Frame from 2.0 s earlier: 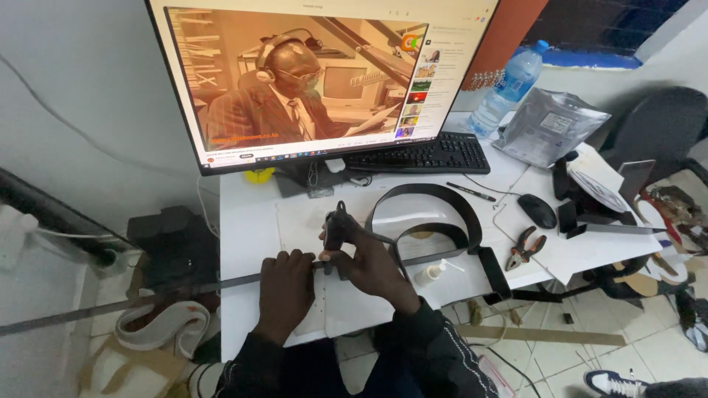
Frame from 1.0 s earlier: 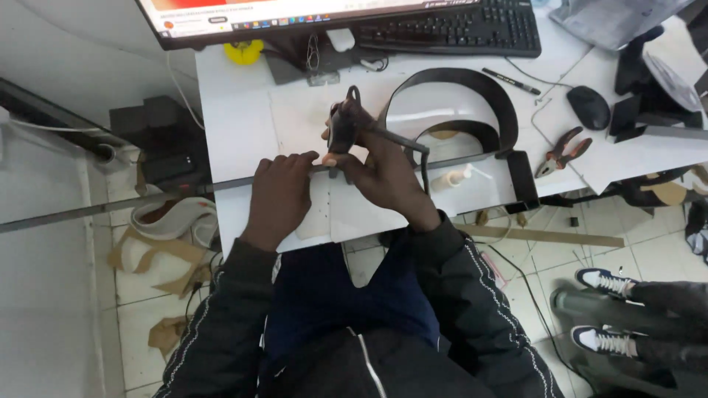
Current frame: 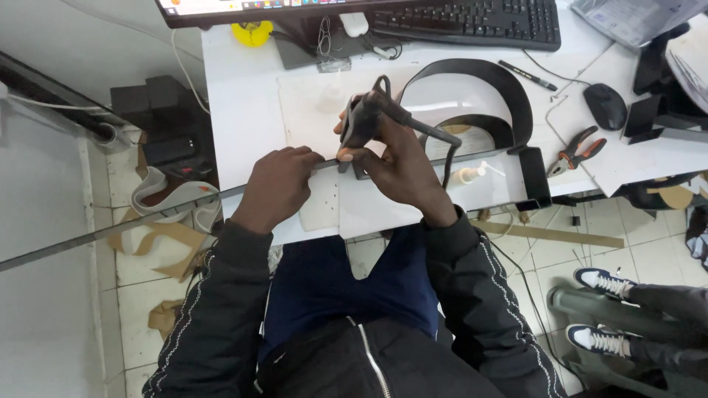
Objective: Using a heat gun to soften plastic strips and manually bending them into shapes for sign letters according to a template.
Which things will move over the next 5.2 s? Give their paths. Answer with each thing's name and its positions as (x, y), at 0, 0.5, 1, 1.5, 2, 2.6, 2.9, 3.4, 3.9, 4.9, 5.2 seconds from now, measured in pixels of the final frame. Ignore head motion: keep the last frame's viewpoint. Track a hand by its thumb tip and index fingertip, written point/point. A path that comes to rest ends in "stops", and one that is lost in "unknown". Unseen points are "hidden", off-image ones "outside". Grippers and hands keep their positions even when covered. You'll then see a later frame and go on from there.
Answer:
black corded flat iron (heating tool): (361, 122) (361, 122) (361, 122) (356, 122) (361, 120) (360, 122) (358, 119) (364, 115) (361, 127) (361, 155) (360, 150)
long black plastic strip: (171, 211) (176, 179) (182, 189) (184, 180) (194, 178) (218, 171) (231, 174) (173, 205) (158, 224) (279, 209) (267, 201)
left hand: (306, 172)/(320, 169) (306, 167)/(320, 165) (308, 167)/(323, 164) (308, 167)/(323, 160) (349, 167)/(349, 140) (366, 160)/(353, 101) (363, 152)/(354, 105) (363, 155)/(358, 110) (361, 164)/(360, 126) (363, 163)/(366, 147) (369, 166)/(373, 140)
right hand: (339, 152)/(341, 135) (339, 152)/(343, 141) (340, 151)/(343, 139) (338, 149)/(340, 138) (349, 150)/(346, 130) (342, 152)/(360, 91) (344, 152)/(348, 116) (341, 150)/(346, 110) (342, 154)/(345, 117) unknown

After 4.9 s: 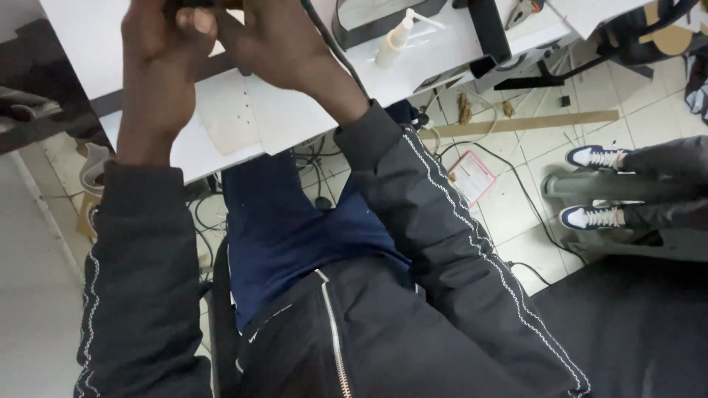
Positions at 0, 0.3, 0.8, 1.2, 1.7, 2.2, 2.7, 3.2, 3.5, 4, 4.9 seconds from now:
black corded flat iron (heating tool): (205, 6) (208, 2) outside outside outside outside outside outside outside outside outside
long black plastic strip: (108, 104) (95, 98) (46, 83) (50, 105) (85, 152) (79, 140) (73, 120) (67, 114) (65, 113) (58, 123) outside
left hand: (209, 15)/outside (209, 13)/outside (213, 9)/outside (210, 72)/(194, 35) (193, 113)/(203, 102) (179, 96)/(193, 97) (185, 90)/(197, 71) (222, 38)/(216, 17) (219, 46)/(216, 36) (240, 65)/(233, 31) outside

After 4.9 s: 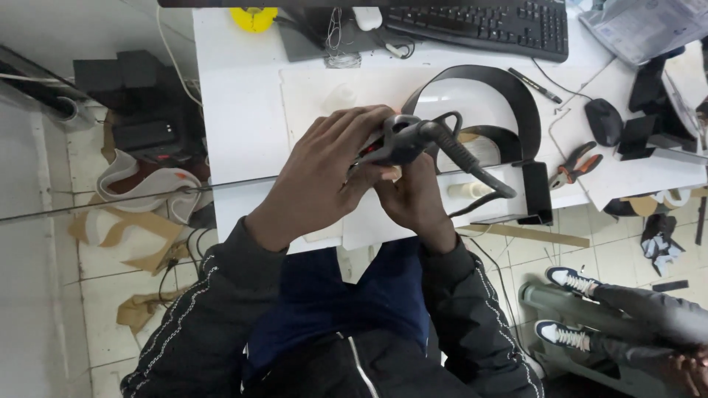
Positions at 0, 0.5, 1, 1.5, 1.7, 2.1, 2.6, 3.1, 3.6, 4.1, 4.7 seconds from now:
black corded flat iron (heating tool): (398, 140) (394, 143) (394, 135) (394, 139) (395, 140) (393, 141) (392, 142) (390, 143) (388, 145) (387, 147) (383, 143)
long black plastic strip: (183, 190) (201, 186) (199, 191) (191, 197) (194, 197) (188, 201) stops
left hand: (393, 168)/(394, 113) (394, 166)/(391, 121) (403, 168)/(396, 119) (394, 174)/(394, 125) (376, 176)/(396, 128) (393, 176)/(396, 127) (389, 178)/(403, 127) (394, 182)/(399, 126) (392, 181)/(396, 129) (394, 181)/(403, 136) (380, 177)/(404, 137)
right hand: (374, 166)/(368, 161) (373, 167)/(370, 158) (379, 167)/(377, 150) (360, 190)/(373, 139) (360, 192)/(381, 131) (359, 203)/(371, 148) (377, 182)/(376, 150) (370, 185)/(375, 158) (370, 184)/(374, 150) (369, 187)/(378, 135) (365, 169)/(380, 119)

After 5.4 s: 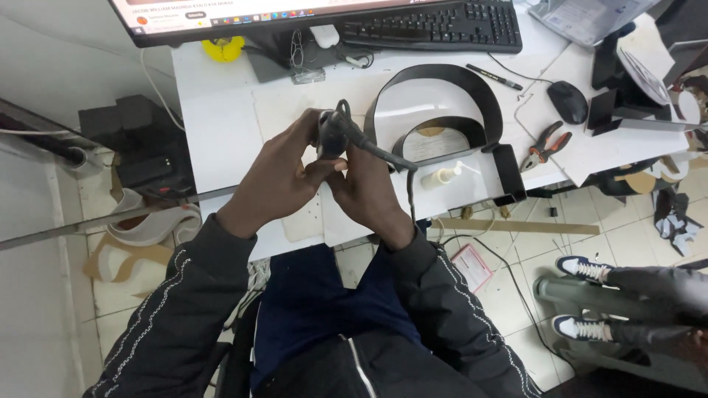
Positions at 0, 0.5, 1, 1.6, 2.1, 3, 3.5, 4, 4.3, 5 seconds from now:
black corded flat iron (heating tool): (332, 133) (340, 131) (357, 138) (352, 143) (340, 140) (337, 137) (343, 142) (341, 141) stops
long black plastic strip: (166, 205) (158, 199) (172, 222) (191, 234) (191, 217) (187, 215) (187, 221) (192, 244) (190, 215) (190, 246)
left hand: (336, 164)/(342, 130) (316, 190)/(306, 136) (269, 210)/(281, 194) (274, 194)/(284, 198) (275, 188)/(283, 195) (285, 179)/(291, 184) (285, 181)/(291, 188) (294, 185)/(300, 189) stops
right hand: (326, 159)/(325, 125) (314, 158)/(320, 146) (313, 166)/(321, 140) (320, 174)/(332, 129) (316, 168)/(330, 126) stops

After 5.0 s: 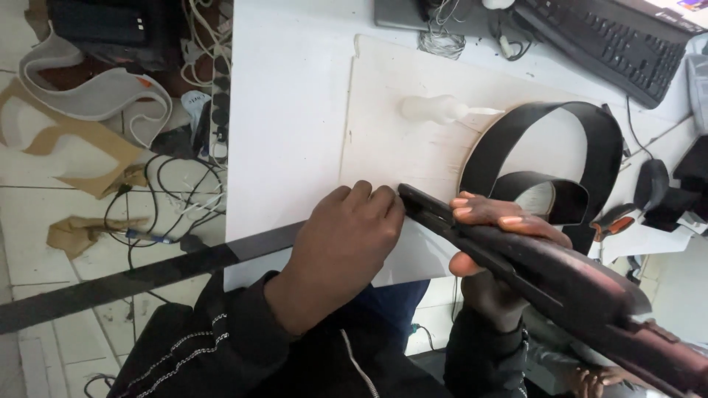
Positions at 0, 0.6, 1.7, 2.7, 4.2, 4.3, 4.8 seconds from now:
black corded flat iron (heating tool): (533, 271) (543, 265) (519, 234) (530, 259) (524, 246) (522, 242) (526, 249)
long black plastic strip: (205, 261) (199, 262) (194, 290) (253, 365) (269, 352) (267, 346) (273, 360)
left hand: (371, 215)/(382, 220) (421, 235)/(422, 203) (425, 249)/(444, 202) (500, 283)/(534, 225) (507, 279)/(547, 256) (508, 279)/(542, 261) (516, 288)/(550, 270)
right hand: (458, 271)/(506, 224) (446, 261)/(471, 231) (463, 262)/(489, 224) (504, 304)/(516, 253) (484, 260)/(513, 244) (470, 255)/(501, 234) (474, 259)/(534, 211)

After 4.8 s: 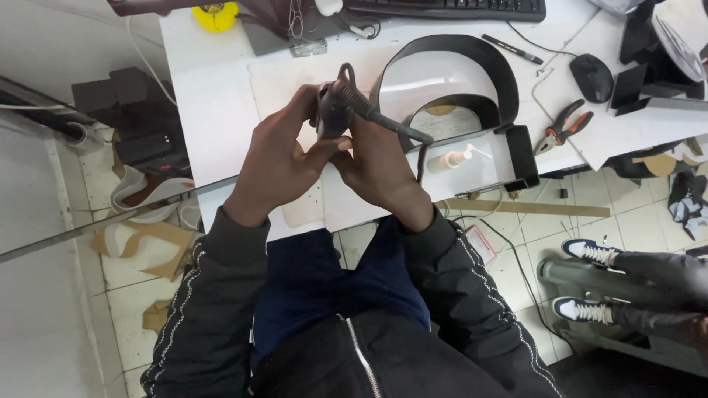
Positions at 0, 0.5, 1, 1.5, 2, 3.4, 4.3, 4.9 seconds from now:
black corded flat iron (heating tool): (334, 111) (335, 107) (336, 104) (332, 110) (332, 112) (331, 115) (322, 118) (330, 116)
long black plastic strip: (166, 201) (167, 200) (159, 201) (156, 253) (152, 259) (226, 211) stops
left hand: (348, 142)/(340, 110) (342, 141)/(335, 112) (289, 174)/(298, 152) (282, 180)/(300, 164) (304, 170)/(307, 151) (322, 162)/(320, 153) (319, 162)/(317, 144) (316, 169)/(318, 150)
right hand: (326, 142)/(322, 83) (339, 143)/(329, 118) (310, 148)/(320, 109) (312, 148)/(322, 114) (305, 149)/(314, 92) (322, 149)/(328, 106) stops

